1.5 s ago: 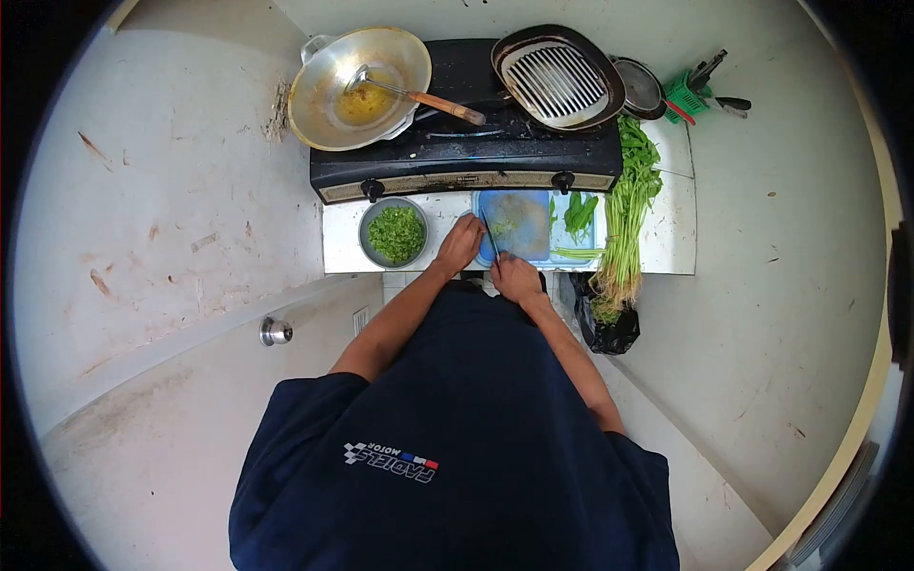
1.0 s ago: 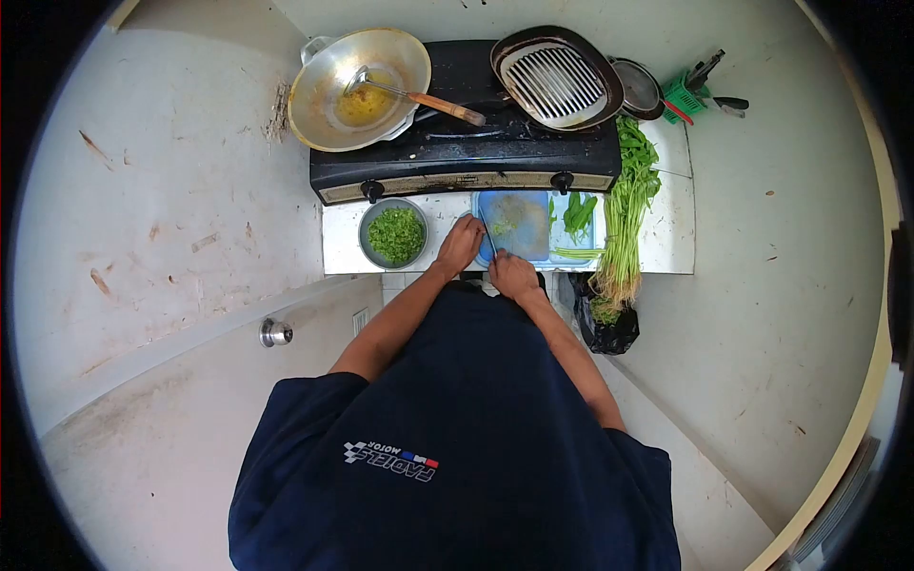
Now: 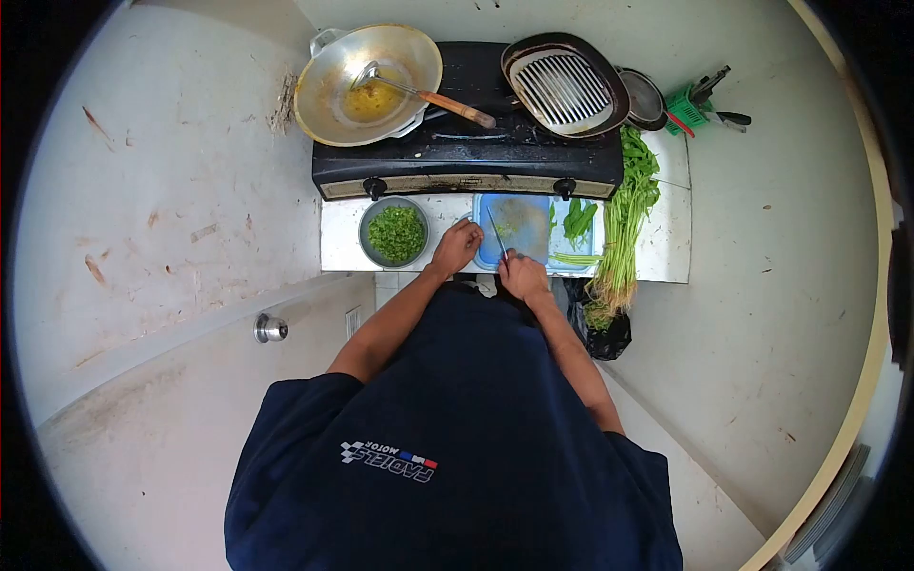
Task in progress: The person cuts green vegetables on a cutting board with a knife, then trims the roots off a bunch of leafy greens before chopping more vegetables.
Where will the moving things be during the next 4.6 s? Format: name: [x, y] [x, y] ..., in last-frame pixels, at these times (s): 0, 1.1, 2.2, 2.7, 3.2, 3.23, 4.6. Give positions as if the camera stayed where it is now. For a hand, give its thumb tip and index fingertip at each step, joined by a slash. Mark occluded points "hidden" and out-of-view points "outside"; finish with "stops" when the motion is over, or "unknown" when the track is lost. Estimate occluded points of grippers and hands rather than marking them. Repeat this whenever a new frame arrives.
red-handled kitchen knife: [501, 246] [526, 248] [532, 223] [531, 221] [530, 233] [530, 234] [619, 311]
small pile of chopped green stem pieces: [504, 230] [513, 218] [510, 216] stops
left hand: [479, 238]/[480, 237] [503, 239]/[519, 225] [489, 240]/[498, 215] [499, 238]/[499, 209] [506, 234]/[509, 211] [506, 233]/[509, 211] [585, 257]/[592, 247]
right hand: [500, 262]/[511, 258] [535, 270]/[544, 261] [544, 232]/[550, 223] [543, 232]/[549, 220] [545, 251]/[550, 237] [545, 254]/[551, 241] [615, 329]/[616, 330]

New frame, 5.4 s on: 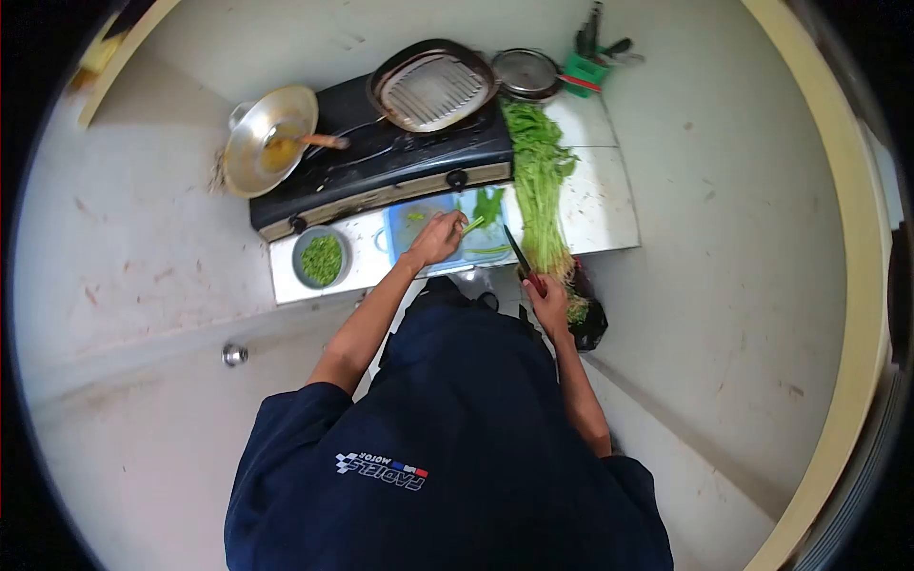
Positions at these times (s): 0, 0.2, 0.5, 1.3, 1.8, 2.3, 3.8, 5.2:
red-handled kitchen knife: [523, 261] [484, 258] [456, 256] [430, 258] [439, 258] [427, 245] stops
short green vegetable stalks: [471, 226] [421, 243] [403, 242] stops
left hand: [457, 233]/[463, 220] [412, 256]/[414, 242] [395, 253]/[398, 239] stops
right hand: [528, 283]/[534, 282] [491, 274]/[498, 271] [464, 271]/[471, 267] [432, 274]/[441, 276] [447, 273]/[452, 267] [438, 257]/[446, 252] [435, 261]/[447, 255] [430, 258]/[442, 251]

